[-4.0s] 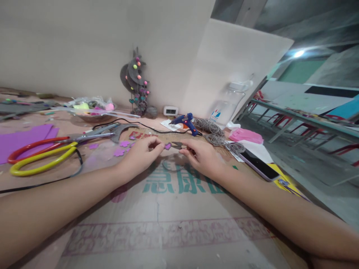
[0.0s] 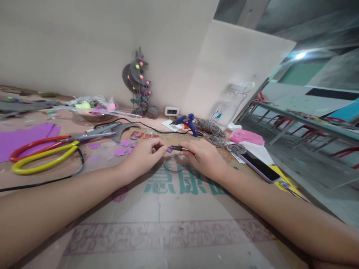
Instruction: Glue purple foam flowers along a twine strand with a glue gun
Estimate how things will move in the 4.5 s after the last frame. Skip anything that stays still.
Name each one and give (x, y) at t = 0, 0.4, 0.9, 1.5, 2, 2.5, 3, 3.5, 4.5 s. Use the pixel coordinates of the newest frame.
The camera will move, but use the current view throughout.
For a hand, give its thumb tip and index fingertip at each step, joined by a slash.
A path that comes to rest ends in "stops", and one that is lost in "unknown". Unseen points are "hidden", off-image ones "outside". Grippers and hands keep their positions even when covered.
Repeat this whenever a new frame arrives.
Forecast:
small metal thread snips: (180, 148) (180, 149) (183, 147) (182, 149) (180, 149) (184, 145) (187, 140) (183, 151) (184, 146)
right hand: (184, 152)/(180, 147) (183, 152)/(180, 148) (183, 152)/(181, 145) (183, 154)/(181, 148) (182, 154)/(180, 149) (184, 149)/(181, 146) (188, 143)/(185, 141) (184, 153)/(180, 146) (185, 150)/(181, 144)

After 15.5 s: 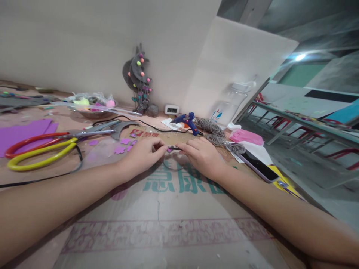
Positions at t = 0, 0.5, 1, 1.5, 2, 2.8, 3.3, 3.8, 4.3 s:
small purple foam flower: (169, 149) (164, 159) (168, 156) (172, 153) (174, 151) (174, 150) (172, 146) stops
small metal thread snips: (178, 148) (181, 148) (188, 138) (188, 143) (188, 147) (187, 141) (185, 142) (181, 146) (180, 147)
left hand: (167, 148)/(164, 155) (167, 147)/(166, 155) (168, 158)/(171, 156) (172, 148)/(172, 146) (172, 146)/(172, 150) (172, 148)/(169, 156) (169, 145)/(166, 152) stops
right hand: (183, 152)/(178, 148) (185, 150)/(179, 146) (188, 142)/(185, 134) (180, 146)/(180, 151) (177, 150)/(176, 155) (183, 145)/(180, 148) (186, 147)/(181, 136) (183, 151)/(179, 143) (183, 152)/(177, 143)

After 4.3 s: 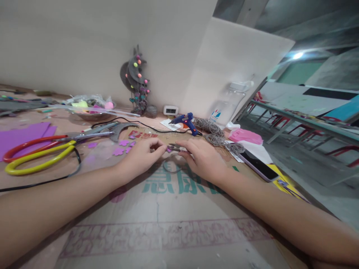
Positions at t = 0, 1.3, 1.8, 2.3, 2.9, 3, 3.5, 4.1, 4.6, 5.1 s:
small purple foam flower: (169, 149) (168, 147) (167, 149) (168, 150) (169, 147) (170, 148) (169, 145) (169, 145) (172, 147) (173, 156)
small metal thread snips: (179, 148) (181, 146) (178, 147) (177, 148) (187, 134) (187, 134) (184, 138) (187, 147) (217, 175) hidden
left hand: (167, 147)/(165, 154) (165, 145)/(165, 151) (164, 147)/(165, 152) (165, 148)/(164, 154) (165, 145)/(164, 152) (166, 145)/(165, 152) (166, 143)/(165, 150) (166, 143)/(166, 149) (168, 145)/(167, 150) (171, 153)/(171, 157)
right hand: (181, 152)/(176, 144) (183, 150)/(178, 145) (182, 152)/(178, 146) (184, 151)/(176, 147) (189, 140)/(186, 133) (189, 139)/(186, 133) (188, 140)/(181, 138) (190, 144)/(186, 149) (189, 143)/(187, 145) (176, 155)/(178, 152)

